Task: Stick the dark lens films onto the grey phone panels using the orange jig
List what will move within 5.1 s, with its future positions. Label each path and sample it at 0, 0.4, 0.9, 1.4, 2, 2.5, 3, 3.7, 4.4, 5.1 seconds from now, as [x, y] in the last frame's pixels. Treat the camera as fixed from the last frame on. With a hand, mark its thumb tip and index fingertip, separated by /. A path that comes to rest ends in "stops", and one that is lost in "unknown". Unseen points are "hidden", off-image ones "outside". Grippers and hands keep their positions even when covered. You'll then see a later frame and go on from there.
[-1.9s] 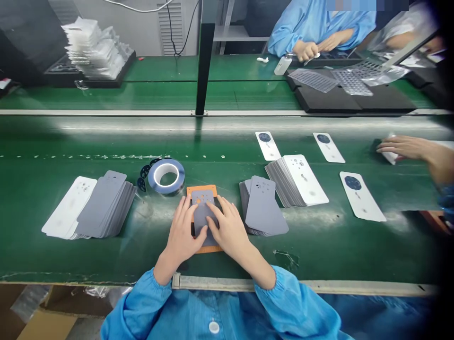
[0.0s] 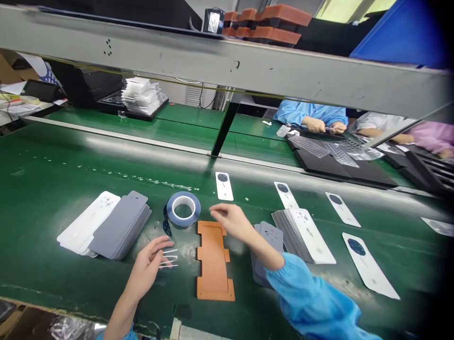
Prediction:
dark round lens film: hidden [174, 239] [171, 254] [214, 252] [212, 237] stops
left hand: [167, 248]/[170, 237] [166, 266]/[173, 241] [161, 274]/[171, 246] [150, 248]/[141, 228] [203, 249]/[207, 240] [205, 250]/[208, 239] [204, 247]/[206, 240] [204, 235]/[202, 242] stops
right hand: [213, 212]/[209, 212] [183, 242]/[177, 234] [177, 251]/[172, 246] [221, 251]/[220, 254] [218, 235]/[220, 230] [219, 235]/[220, 231] [218, 236]/[220, 231] [220, 235]/[221, 233] [220, 235]/[221, 234] [221, 233]/[225, 233]

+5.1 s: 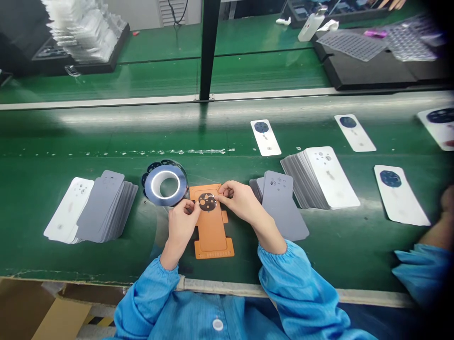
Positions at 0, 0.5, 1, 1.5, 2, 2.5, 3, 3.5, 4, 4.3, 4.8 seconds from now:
grey and white phone panel: hidden hidden [273, 214] [278, 204] [223, 235] [210, 230] [214, 231] [210, 232] [204, 242] [187, 245] [187, 239]
dark round lens film: [207, 201] [207, 201] [207, 204] [207, 204] [207, 204] hidden hidden hidden hidden hidden [185, 223]
left hand: [197, 204]/[196, 210] [197, 205]/[196, 210] [195, 205]/[195, 211] [215, 239]/[199, 208] [192, 233]/[193, 216] [203, 239]/[197, 214] [205, 240]/[210, 226] [195, 234]/[194, 220] [196, 229]/[193, 218] [183, 233]/[195, 220] [169, 224]/[179, 238]
right hand: [216, 196]/[220, 196] [219, 200]/[218, 202] [246, 189]/[242, 185] [275, 185]/[281, 172] [232, 208]/[230, 197] [215, 210]/[209, 200] [219, 216]/[208, 205] [213, 244]/[208, 223] [215, 234]/[210, 225] [203, 258]/[192, 254] [202, 245]/[199, 228]

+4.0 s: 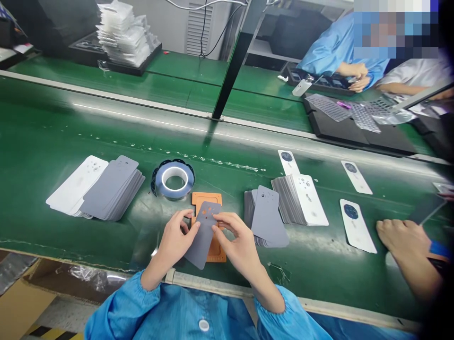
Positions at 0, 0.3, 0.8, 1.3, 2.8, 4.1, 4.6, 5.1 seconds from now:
grey and white phone panel: [203, 234] [191, 231] [191, 226] [192, 235] [223, 149] [236, 153] [240, 155] [241, 153]
dark round lens film: hidden hidden [191, 212] [190, 214] [222, 140] [234, 143] [238, 145] [239, 143]
left hand: [197, 222]/[195, 213] [190, 219]/[199, 213] [181, 208]/[184, 225] [176, 201]/[181, 219] [160, 217]/[162, 208] unknown
right hand: [216, 226]/[213, 218] [206, 243]/[198, 237] [205, 233]/[203, 218] [201, 235]/[196, 230] [226, 126]/[223, 124] [238, 144]/[233, 143] [242, 147]/[237, 137] [236, 137]/[236, 133]

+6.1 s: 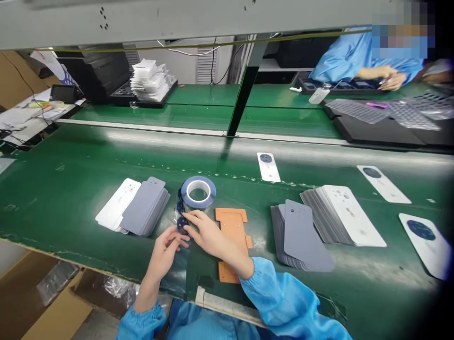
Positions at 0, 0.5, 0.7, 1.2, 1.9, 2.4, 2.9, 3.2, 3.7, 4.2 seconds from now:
grey and white phone panel: [302, 233] [302, 233] [302, 233] [302, 233] [302, 233] [302, 233] [302, 233] [304, 236] [254, 242] [237, 247]
dark round lens film: [182, 224] [204, 238] [232, 229] [232, 225] [232, 225] [232, 225] [231, 225] [231, 225] [231, 225] hidden
left hand: [183, 234]/[183, 228] [167, 228]/[161, 218] [186, 231]/[183, 220] [224, 223]/[221, 226] [225, 224]/[220, 226] [224, 225]/[220, 227] [220, 225]/[217, 227] [226, 241]/[220, 227] [225, 257]/[225, 232] [230, 262]/[224, 229]
right hand: [187, 227]/[180, 217] [212, 234]/[211, 238] [237, 230]/[237, 229] [240, 224]/[239, 219] [239, 223]/[245, 221] [240, 221]/[246, 221] [277, 218]/[272, 210] [299, 227]/[297, 196] [264, 219]/[256, 211] [242, 225]/[230, 218]

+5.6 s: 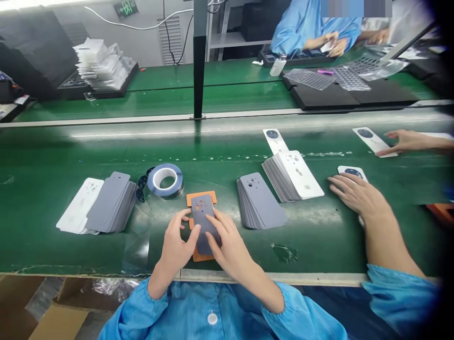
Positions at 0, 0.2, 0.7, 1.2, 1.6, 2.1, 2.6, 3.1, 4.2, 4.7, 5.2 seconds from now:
grey and white phone panel: [205, 224] [187, 228] [191, 209] [204, 148] [238, 145] stops
dark round lens film: hidden [186, 209] [188, 191] [203, 140] [236, 137] stops
dark round lens film: hidden hidden hidden hidden [155, 205] [160, 216] [175, 219] [202, 207] [204, 209] stops
left hand: [194, 224]/[190, 211] [180, 217]/[177, 206] [172, 214]/[168, 203] [150, 220]/[139, 213] [153, 218]/[156, 212] [159, 230]/[160, 217] [145, 214]/[142, 207] [189, 208]/[188, 206] [195, 208]/[191, 206] [194, 209]/[192, 206] unknown
right hand: [211, 236]/[205, 217] [204, 245]/[195, 227] [203, 205]/[200, 191] [211, 147]/[211, 142] [187, 177]/[186, 177] [156, 210]/[151, 206] [181, 214]/[181, 218] [206, 205]/[207, 201] [213, 202]/[218, 203] [226, 200]/[224, 200] [257, 192]/[251, 174]

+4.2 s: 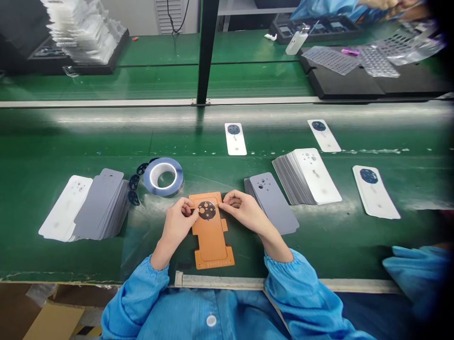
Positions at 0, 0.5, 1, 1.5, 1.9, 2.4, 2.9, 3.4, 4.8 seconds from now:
grey and white phone panel: [274, 202] [274, 202] [275, 210] [276, 210] [274, 204] [273, 203] [276, 207] [210, 232] [201, 236]
right hand: [218, 206]/[223, 205] [232, 204]/[230, 203] [267, 194]/[261, 173] [268, 195]/[262, 173] [267, 191]/[259, 171] [265, 191]/[259, 170] [275, 187]/[275, 175] [206, 211]/[206, 203] [213, 256]/[205, 230]

